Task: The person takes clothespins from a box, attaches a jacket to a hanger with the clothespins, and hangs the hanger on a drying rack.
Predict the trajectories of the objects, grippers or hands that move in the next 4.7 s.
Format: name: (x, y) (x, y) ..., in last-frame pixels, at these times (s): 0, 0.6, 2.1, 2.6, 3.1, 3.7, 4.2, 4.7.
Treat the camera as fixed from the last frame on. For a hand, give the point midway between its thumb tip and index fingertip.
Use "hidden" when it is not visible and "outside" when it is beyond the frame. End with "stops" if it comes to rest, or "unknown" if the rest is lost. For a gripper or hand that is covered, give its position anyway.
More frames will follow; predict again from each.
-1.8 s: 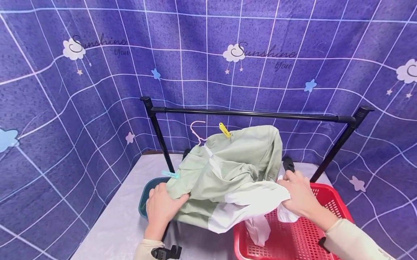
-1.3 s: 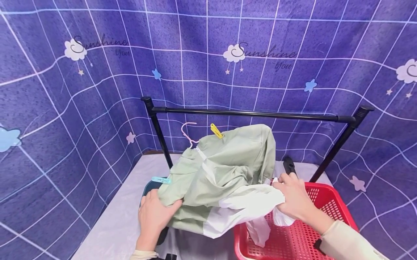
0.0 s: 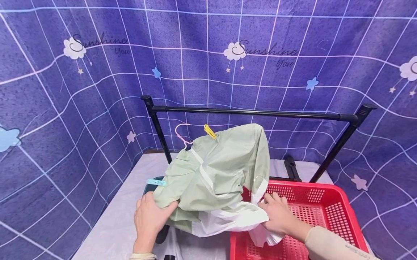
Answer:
green and white jacket pinned to a pink hanger: (215, 177) (216, 178) (216, 180) (218, 180) (219, 178) (222, 176) stops
red plastic basket: (297, 227) (296, 228) (297, 227) (300, 227) (302, 227) (306, 224) (307, 221) (306, 221)
left hand: (161, 200) (164, 199) (163, 201) (165, 200) (165, 200) (169, 199) (173, 198) (175, 199)
right hand: (254, 213) (256, 216) (249, 220) (256, 215) (260, 208) (266, 200) stops

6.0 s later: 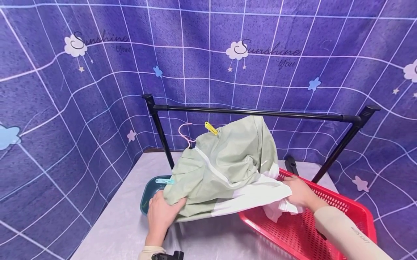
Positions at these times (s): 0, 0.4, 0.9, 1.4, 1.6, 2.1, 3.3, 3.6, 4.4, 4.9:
green and white jacket pinned to a pink hanger: (220, 168) (213, 166) (207, 169) (205, 172) (202, 173) (192, 177) (171, 181) (171, 181) (173, 177) (174, 177)
left hand: (170, 196) (163, 198) (155, 202) (154, 209) (152, 212) (138, 214) (100, 219) (104, 215) (118, 210) (121, 210)
right hand: (274, 190) (272, 186) (271, 182) (272, 181) (271, 181) (265, 178) (239, 182) (229, 187) (212, 200) (203, 211)

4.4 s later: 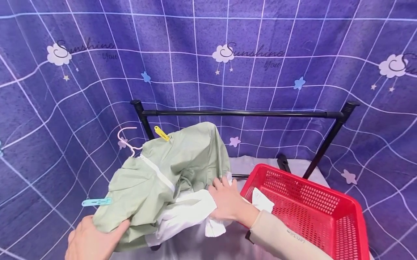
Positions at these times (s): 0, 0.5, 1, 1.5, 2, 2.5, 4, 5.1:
left hand: (108, 218) (112, 218) (117, 218) stops
right hand: (205, 202) (196, 214) (195, 222) (196, 220) (196, 223) (198, 221) (211, 216) (252, 203)

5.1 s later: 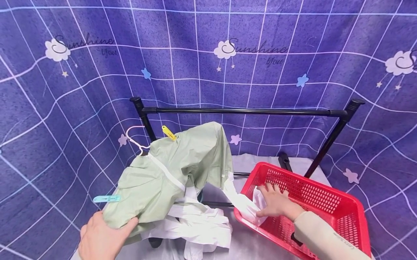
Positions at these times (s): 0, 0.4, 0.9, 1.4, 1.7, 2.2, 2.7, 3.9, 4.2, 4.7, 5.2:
green and white jacket pinned to a pink hanger: (171, 178) (171, 178) (171, 178) (171, 178) (171, 179) (169, 181) (168, 181) (175, 181) (180, 183) (183, 186) (183, 188)
left hand: (117, 217) (117, 218) (116, 217) (116, 217) (116, 217) (114, 217) (112, 217) (122, 213) (128, 209) (124, 198) (123, 199)
right hand: (252, 202) (251, 204) (252, 210) (258, 206) (257, 192) (236, 191) (217, 204) (210, 227) (208, 230) (208, 231) (208, 236)

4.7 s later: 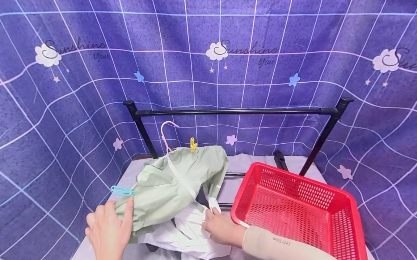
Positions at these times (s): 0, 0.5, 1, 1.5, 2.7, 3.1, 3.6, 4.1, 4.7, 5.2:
left hand: (119, 202) (117, 203) (117, 205) (116, 204) (116, 207) stops
right hand: (206, 233) (205, 237) (211, 229) (232, 197) (283, 163) (296, 162) (309, 160) stops

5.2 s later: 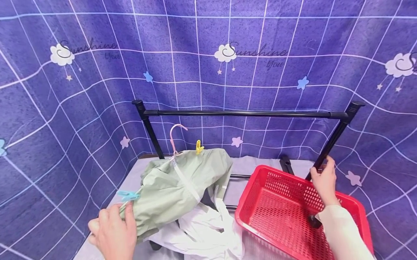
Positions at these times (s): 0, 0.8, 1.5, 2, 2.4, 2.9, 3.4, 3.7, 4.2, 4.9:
green and white jacket pinned to a pink hanger: (182, 189) (181, 184) (182, 179) (183, 175) (184, 172) (186, 169) (188, 167) (189, 166) stops
left hand: (120, 205) (118, 201) (118, 195) (120, 189) (121, 186) (123, 180) (127, 175) (129, 173) (133, 170) (135, 171)

